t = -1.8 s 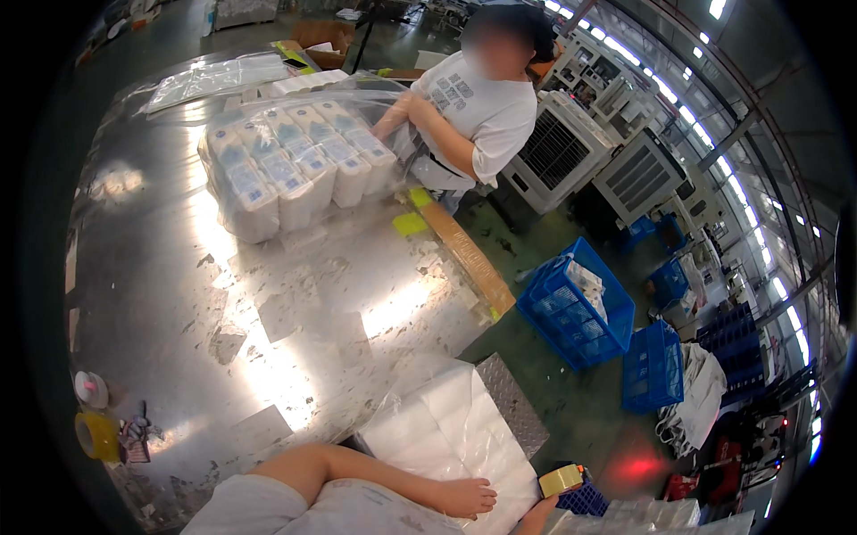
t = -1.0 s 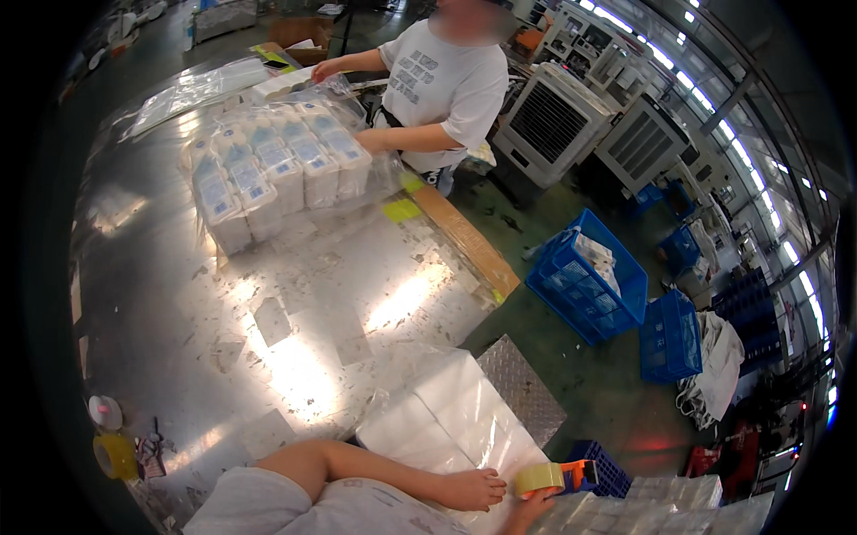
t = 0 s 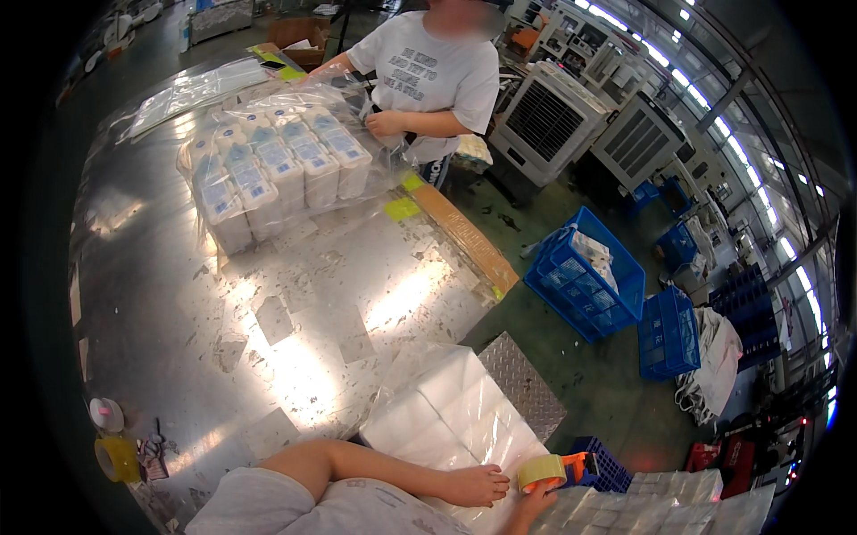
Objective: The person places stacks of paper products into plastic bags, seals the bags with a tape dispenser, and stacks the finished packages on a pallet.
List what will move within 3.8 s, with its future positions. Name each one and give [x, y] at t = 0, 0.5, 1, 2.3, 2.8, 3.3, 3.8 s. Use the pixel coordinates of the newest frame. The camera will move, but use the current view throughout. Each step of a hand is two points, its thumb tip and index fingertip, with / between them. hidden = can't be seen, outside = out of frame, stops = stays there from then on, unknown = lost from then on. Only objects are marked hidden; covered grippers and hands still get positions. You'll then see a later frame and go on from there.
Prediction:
orange and blue tape dispenser: [557, 472] [556, 472] [556, 472] [556, 467] [473, 416] [553, 424] [642, 381]
plastic bag of tissue packs: [451, 428] [451, 428] [451, 428] [447, 440] [468, 449] stops
left hand: [488, 507]/[497, 496] [487, 506]/[498, 495] [486, 506]/[498, 495] [387, 336]/[390, 340] [429, 361]/[431, 362] [452, 438]/[451, 432] [453, 448]/[452, 432]
right hand: [544, 480]/[544, 480] [544, 479]/[544, 477] [543, 477]/[542, 478] [540, 478]/[541, 472] [474, 419]/[447, 405] [532, 440]/[539, 420] [608, 403]/[605, 370]

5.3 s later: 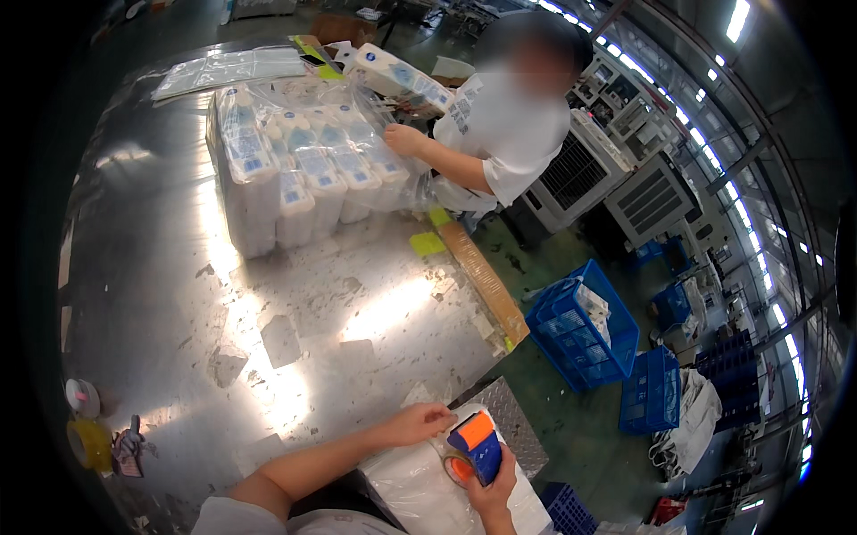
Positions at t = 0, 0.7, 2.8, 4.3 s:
orange and blue tape dispenser: [474, 448] [468, 449] [494, 485] [492, 478]
plastic bag of tissue packs: [449, 484] [449, 484] [448, 485] [474, 503]
left hand: [453, 417]/[450, 430] [459, 412]/[451, 426] [443, 411]/[438, 418] [424, 510]/[444, 484]
right hand: [472, 474]/[496, 447] [464, 469]/[491, 443] [486, 509]/[503, 483] [486, 499]/[500, 472]

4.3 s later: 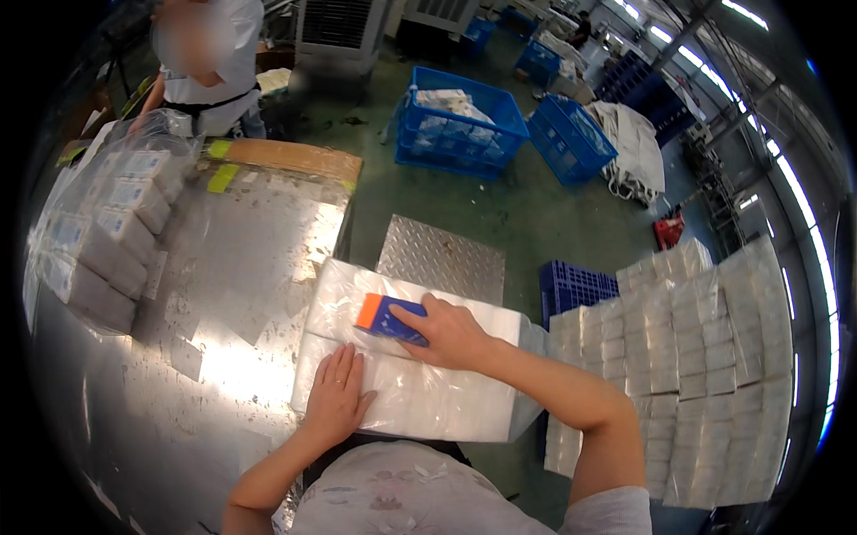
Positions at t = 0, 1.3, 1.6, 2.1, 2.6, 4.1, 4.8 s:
orange and blue tape dispenser: [394, 320] [400, 321] [397, 314] [395, 318] [395, 319] [570, 349] [471, 394]
plastic bag of tissue packs: [411, 356] [384, 354] [389, 343] [388, 349] [380, 341] [405, 352] [405, 352]
left hand: [372, 397]/[359, 359] [502, 389]/[490, 353] [493, 397]/[488, 353] [489, 411]/[487, 368] [475, 397]/[475, 365] [543, 353]/[527, 359] [442, 343]/[419, 368]
right hand: [409, 345]/[396, 309] [410, 336]/[394, 296] [411, 331]/[397, 294] [419, 343]/[407, 308] [419, 340]/[407, 305] [573, 371]/[576, 342] [489, 426]/[482, 387]

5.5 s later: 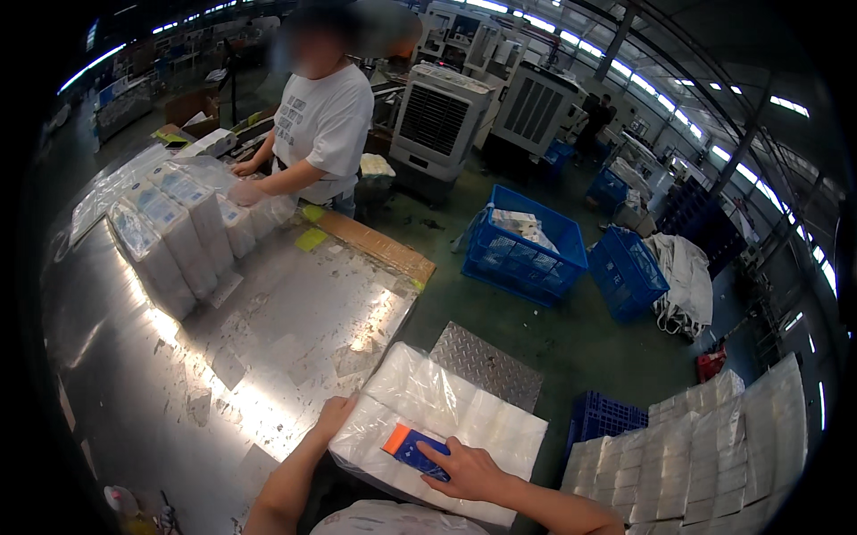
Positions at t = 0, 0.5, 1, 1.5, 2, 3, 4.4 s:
orange and blue tape dispenser: [419, 452] [402, 462] [402, 462] [404, 445] [456, 464] [581, 433] [165, 489]
plastic bag of tissue packs: [439, 428] [429, 431] [431, 436] [438, 427] [433, 430] [437, 426] [460, 440]
left hand: [352, 396]/[352, 413] [373, 388]/[368, 365] [406, 421]/[403, 390] [410, 412]/[404, 385] [412, 416]/[406, 385] [568, 487]/[560, 486] [286, 414]/[286, 404]
right hand: [425, 478]/[419, 444] [447, 426]/[467, 361] [327, 446]/[311, 387] [401, 467]/[396, 426] [476, 501]/[472, 461] [587, 448]/[611, 422] [532, 476]/[537, 474]

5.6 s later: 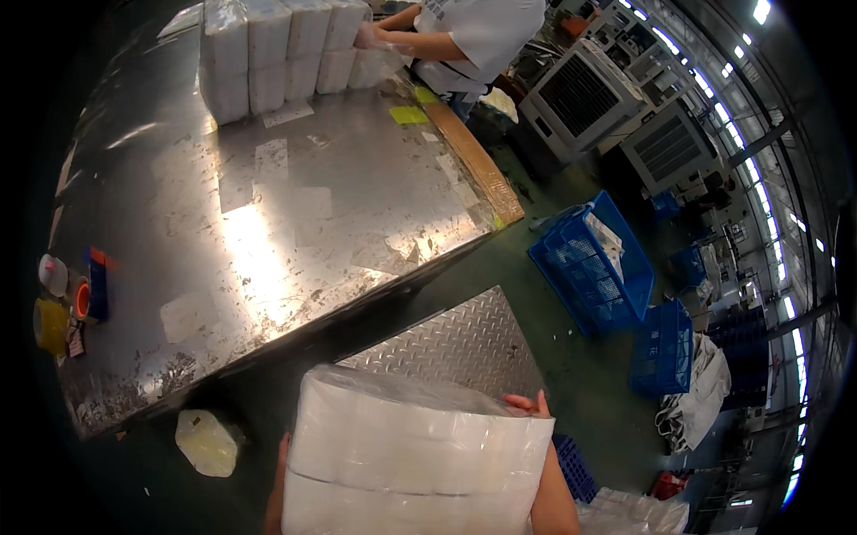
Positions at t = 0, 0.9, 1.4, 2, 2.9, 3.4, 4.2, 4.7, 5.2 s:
plastic bag of tissue packs: [415, 461] [455, 514] [573, 486] [686, 401] [702, 452] outside outside outside hidden
right hand: [539, 392]/[504, 399] [542, 463]/[528, 458] [632, 458]/[626, 454] [697, 434]/[696, 424] [702, 491]/[701, 489] outside [657, 483]/[649, 484] [648, 367]/[643, 364] [614, 404]/[604, 399]

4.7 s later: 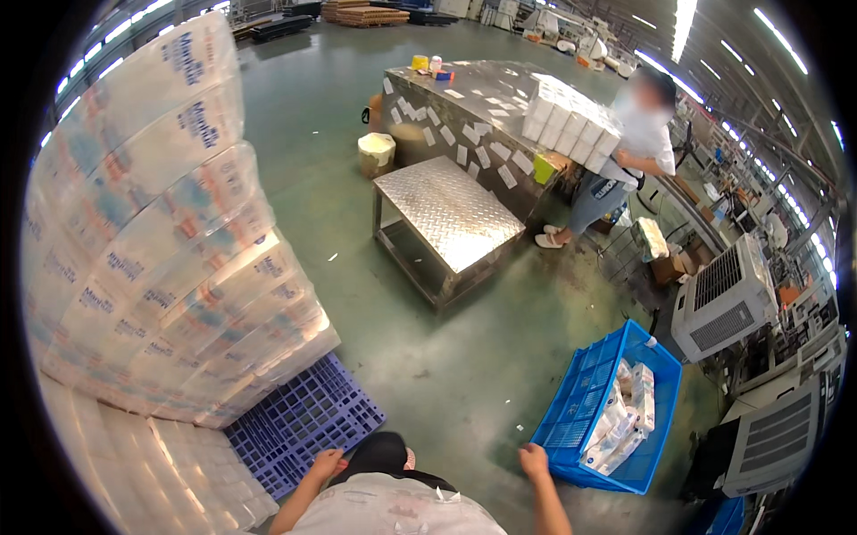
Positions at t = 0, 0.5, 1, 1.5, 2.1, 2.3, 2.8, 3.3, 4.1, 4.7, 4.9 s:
plastic bag of tissue packs: [572, 123] [572, 123] [572, 123] [572, 123] [509, 164] [508, 160] [504, 124] [469, 92] [475, 133] [475, 121] [480, 120]
left hand: [339, 448]/[346, 462] [352, 369]/[348, 381] [377, 235]/[377, 244] [328, 201]/[326, 205] [393, 133]/[394, 137] [411, 124]/[411, 130] [438, 108]/[437, 117] [455, 81]/[466, 97] [490, 100]/[482, 100] [501, 100]/[496, 100] [501, 95]/[497, 98]
right hand: [521, 450]/[523, 448] [456, 370]/[460, 366] [437, 282]/[440, 283] [413, 154]/[417, 157] [467, 120]/[478, 115] [471, 122]/[472, 125] [462, 102]/[456, 106] [461, 81]/[460, 85] [436, 158]/[433, 165] [441, 115]/[438, 118] [440, 112]/[439, 118]

